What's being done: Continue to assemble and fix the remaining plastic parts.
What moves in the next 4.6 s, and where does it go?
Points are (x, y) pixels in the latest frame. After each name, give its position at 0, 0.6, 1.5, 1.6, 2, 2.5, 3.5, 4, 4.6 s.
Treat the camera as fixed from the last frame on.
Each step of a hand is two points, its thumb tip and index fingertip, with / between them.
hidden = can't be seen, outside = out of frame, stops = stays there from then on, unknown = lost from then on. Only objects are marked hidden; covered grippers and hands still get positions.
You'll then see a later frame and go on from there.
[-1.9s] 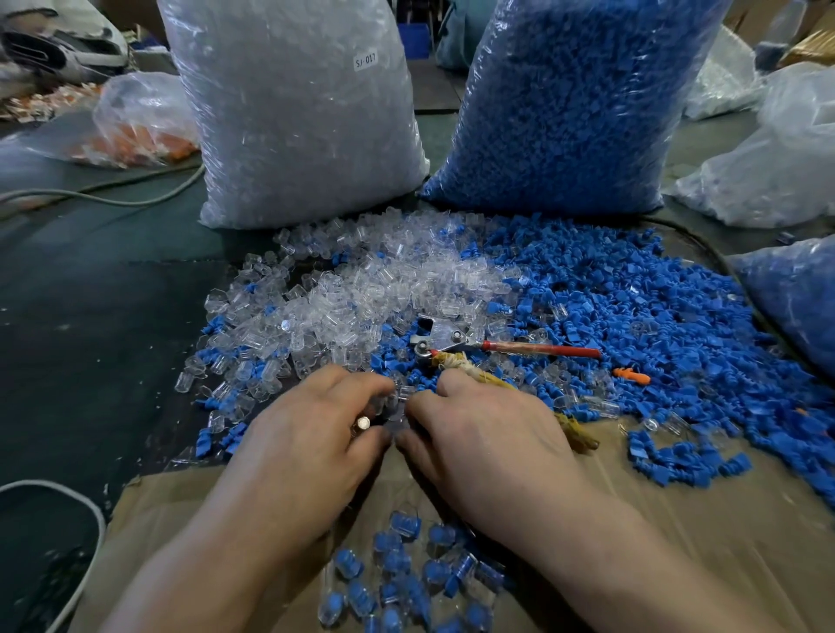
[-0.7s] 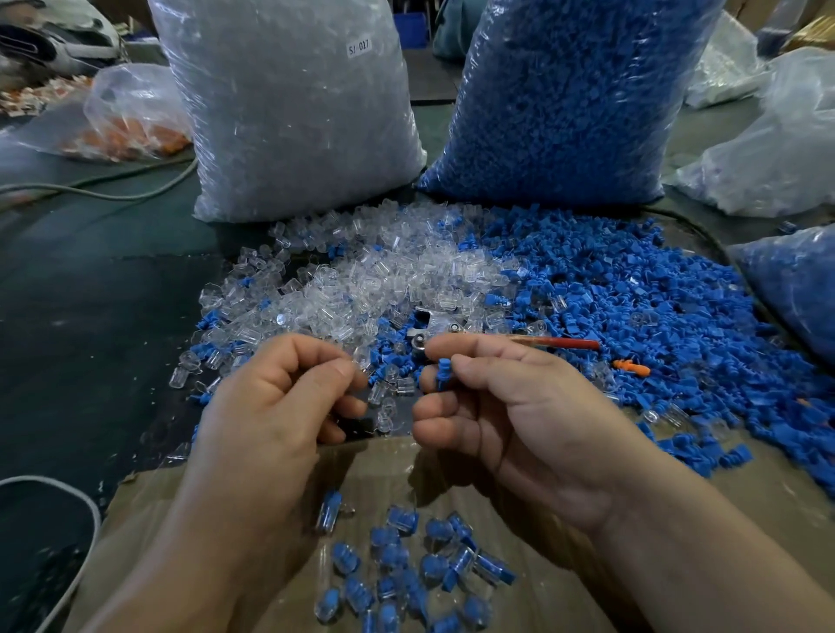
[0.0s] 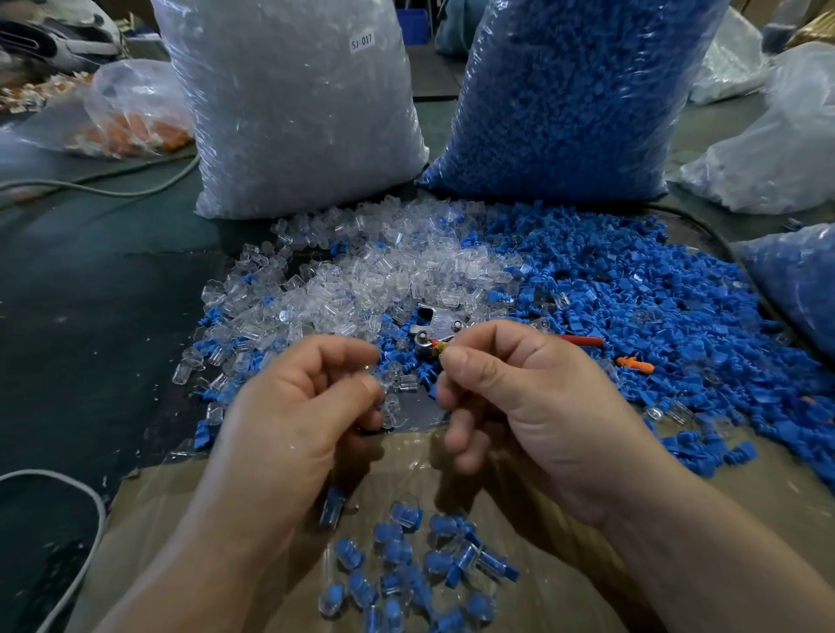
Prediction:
clear plastic shell: (374, 373) (390, 382) (406, 383) (406, 382) (407, 379) (402, 381) (391, 383) (390, 375) (397, 388)
blue plastic insert: (433, 372) (420, 379) (420, 381) (426, 388) hidden hidden hidden hidden hidden
blue plastic insert: hidden hidden hidden hidden hidden hidden (451, 399) (433, 379) hidden
left hand: (379, 391)/(377, 360) (387, 385)/(392, 359) (400, 392)/(410, 366) (401, 392)/(412, 367) (398, 387)/(404, 363) (364, 382)/(375, 365) (387, 387)/(397, 372) (382, 382)/(395, 365) (400, 403)/(407, 382)
right hand: (446, 363)/(440, 368) (430, 378)/(410, 376) (424, 391)/(417, 371) (408, 399)/(412, 374) (420, 383)/(417, 378) (410, 417)/(427, 399) (440, 389)/(459, 388) (441, 369)/(431, 368) (412, 396)/(399, 383)

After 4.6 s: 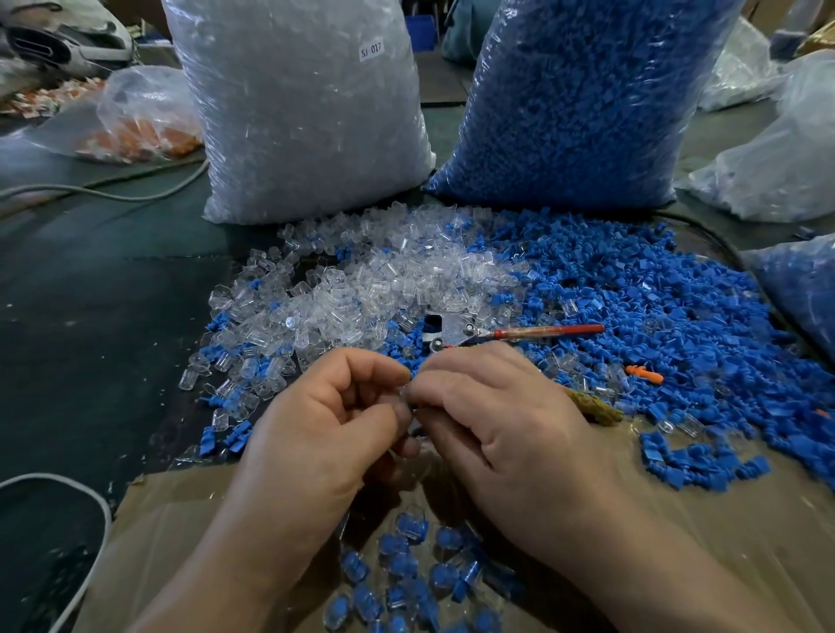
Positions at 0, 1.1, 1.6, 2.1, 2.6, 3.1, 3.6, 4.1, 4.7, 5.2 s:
pliers with red and yellow handles: (483, 338) (472, 361) (465, 397) (480, 382) (497, 330) stops
clear plastic shell: (404, 395) (370, 371) (381, 385) (364, 367) (414, 401) (426, 405) (407, 485) (419, 518) stops
blue plastic insert: hidden (376, 365) (384, 377) (370, 361) (422, 398) (415, 440) (409, 481) (431, 507) stops
left hand: (407, 411)/(415, 390) (377, 385)/(376, 357) (381, 395)/(384, 368) (360, 377)/(370, 358) (417, 399)/(424, 372) (428, 381)/(425, 400) (411, 471)/(420, 447) (413, 419)/(378, 321) (389, 414)/(404, 408) (374, 395)/(377, 349)
right hand: (420, 404)/(407, 391) (476, 395)/(463, 335) (468, 432)/(453, 361) (471, 410)/(471, 352) (421, 400)/(434, 399) (433, 398)/(451, 440) (445, 399)/(473, 373) (411, 404)/(433, 378) (455, 387)/(452, 379) (463, 379)/(447, 366)

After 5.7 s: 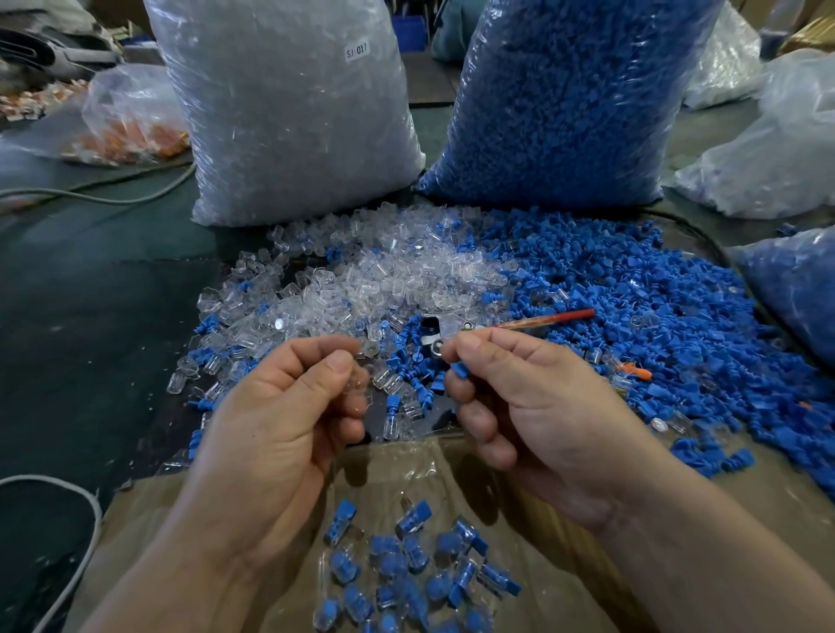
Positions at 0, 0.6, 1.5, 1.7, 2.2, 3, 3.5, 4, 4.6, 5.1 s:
pliers with red and yellow handles: (485, 329) (485, 329) (485, 329) (485, 329) (485, 329) (480, 364) (484, 337) (444, 391) (443, 394) (467, 369)
clear plastic shell: (361, 355) (371, 375) (397, 392) (396, 393) (385, 394) (365, 387) (366, 384) (354, 382) (355, 382) (375, 404)
blue plastic insert: (459, 369) (439, 381) (405, 393) (404, 393) (390, 387) (370, 379) (370, 377) (357, 374) (360, 372) (381, 397)
left hand: (340, 373)/(358, 353) (374, 403)/(378, 359) (408, 429)/(405, 387) (404, 422)/(416, 379) (401, 417)/(394, 381) (377, 408)/(374, 382) (373, 397)/(373, 374) (363, 404)/(364, 369) (356, 396)/(359, 364) (376, 399)/(383, 374)
right hand: (452, 345)/(438, 361) (438, 373)/(412, 380) (411, 396)/(403, 389) (409, 392)/(396, 391) (400, 418)/(390, 395) (464, 392)/(483, 323) (487, 354)/(487, 308) (460, 426)/(445, 356) (435, 423)/(444, 386) (453, 388)/(467, 332)

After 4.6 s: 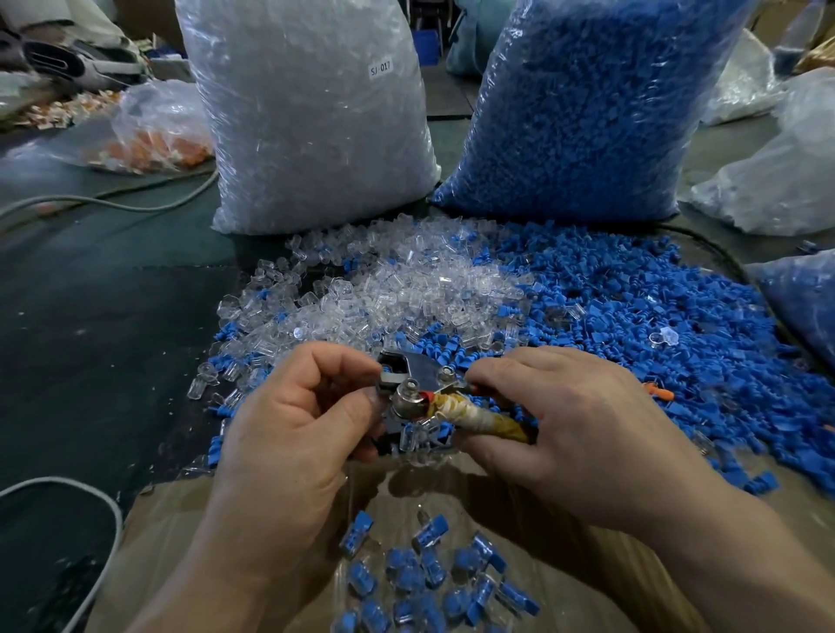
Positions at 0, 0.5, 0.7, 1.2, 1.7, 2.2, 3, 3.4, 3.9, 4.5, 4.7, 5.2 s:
pliers with red and yellow handles: (470, 407) (490, 382) (488, 356) (488, 356) (488, 356) (488, 356) (488, 356) (488, 356) (488, 356) (488, 356) (488, 356) (484, 379)
clear plastic shell: (381, 393) (397, 413) (417, 419) (421, 408) (386, 473) (352, 537) stops
blue plastic insert: (385, 382) (402, 407) (425, 416) (405, 453) (385, 490) (366, 527) stops
clear plastic shell: hidden hidden hidden hidden hidden (401, 423) (412, 406) (429, 410) (406, 393) (415, 406) (410, 413) (391, 403)
blue plastic insert: hidden hidden hidden hidden hidden hidden (448, 401) (444, 395) (437, 386) (422, 403) (414, 401) (396, 397)
left hand: (379, 406)/(382, 374) (395, 409)/(405, 384) (419, 420)/(432, 388) (420, 376)/(415, 425) (386, 464)/(393, 450) (411, 437)/(411, 383) (415, 418)/(403, 394) (456, 429)/(425, 406) (400, 402)/(398, 387) (414, 407)/(426, 393) (407, 419)/(427, 406) (385, 415)/(393, 389)
right hand: (458, 436)/(464, 398) (473, 400)/(486, 344) (427, 418)/(435, 406) (425, 402)/(446, 436) (418, 437)/(455, 417) (400, 427)/(427, 419) (451, 394)/(432, 378) (442, 394)/(429, 390) (438, 393)/(429, 379) (426, 411)/(413, 405) (415, 426)/(405, 402) (480, 399)/(490, 330)

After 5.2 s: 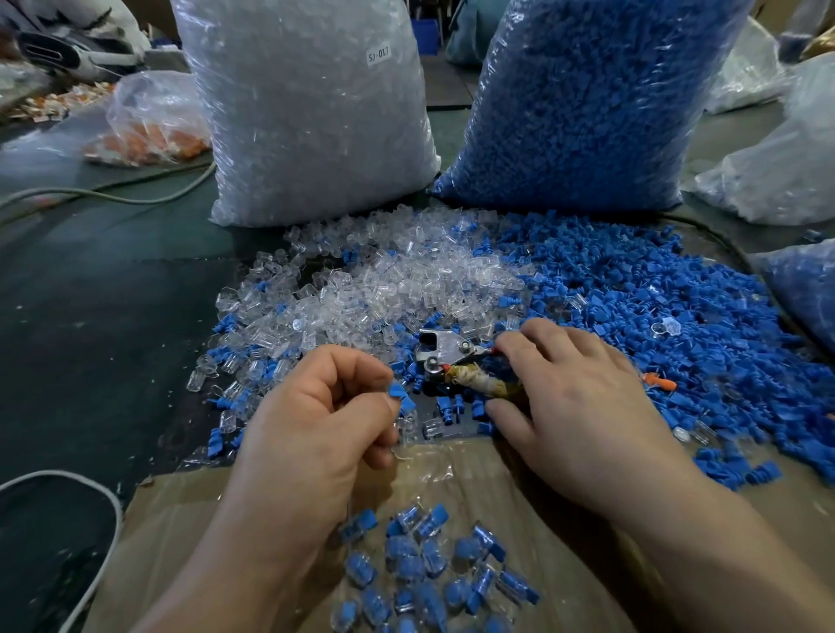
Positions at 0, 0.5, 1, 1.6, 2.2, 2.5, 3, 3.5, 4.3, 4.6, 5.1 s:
pliers with red and yellow handles: (485, 372) (496, 364) (469, 389) (471, 400) (482, 392) (493, 365) (505, 357) stops
clear plastic shell: (391, 397) (388, 390) (373, 382) (380, 388) (373, 381) (401, 403) (429, 398) (448, 418) (381, 537) (381, 537) hidden
blue plastic insert: (397, 390) (394, 384) (377, 374) (382, 381) (375, 374) (407, 397) (436, 392) (463, 423) (392, 527) stops
left hand: (385, 408)/(394, 382) (382, 396)/(389, 379) (373, 383)/(373, 363) (373, 394)/(382, 376) (369, 387)/(373, 369) (399, 401)/(411, 387) (427, 404)/(442, 379) (460, 433)/(454, 415) (386, 420)/(371, 408) (389, 420)/(388, 411) (432, 450)/(423, 418)
right hand: (481, 392)/(491, 323) (499, 384)/(500, 325) (481, 420)/(472, 349) (474, 433)/(459, 378) (481, 419)/(480, 369) (479, 391)/(492, 335) (432, 412)/(440, 410) (451, 407)/(467, 451) (410, 426)/(440, 411) (435, 415)/(432, 415) (462, 426)/(440, 418)

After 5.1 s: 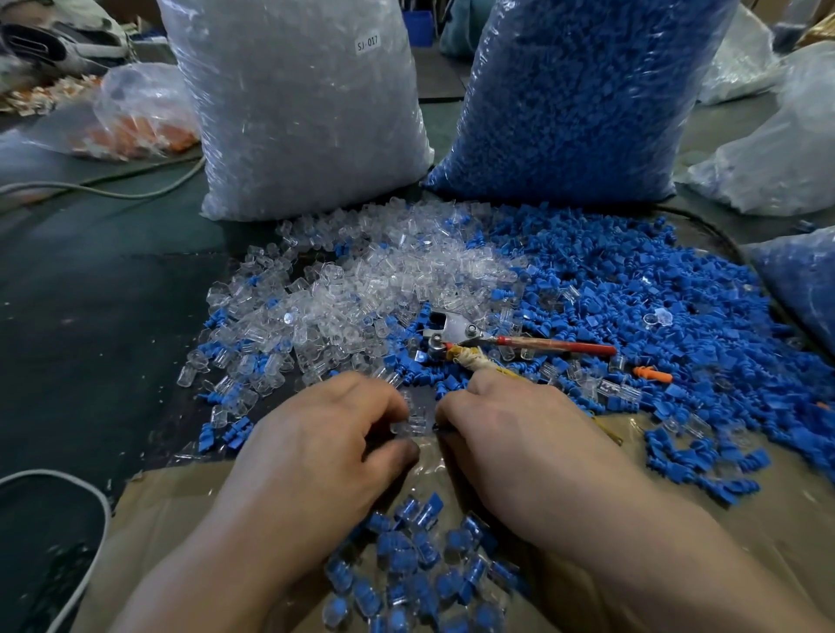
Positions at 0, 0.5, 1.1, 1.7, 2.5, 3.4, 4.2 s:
clear plastic shell: (406, 427) (403, 397) (402, 382) (392, 381) (415, 382) (432, 397) (419, 399)
left hand: (423, 445)/(414, 412) (413, 405)/(405, 384) (392, 395)/(408, 381) (385, 372)/(408, 406) (427, 397)/(412, 377) (444, 412)/(438, 376) (426, 408)/(410, 374)
right hand: (454, 420)/(432, 412) (457, 369)/(421, 369) (444, 390)/(418, 388) (461, 335)/(443, 372) (432, 387)/(433, 378) (440, 391)/(436, 397) (421, 413)/(400, 367)

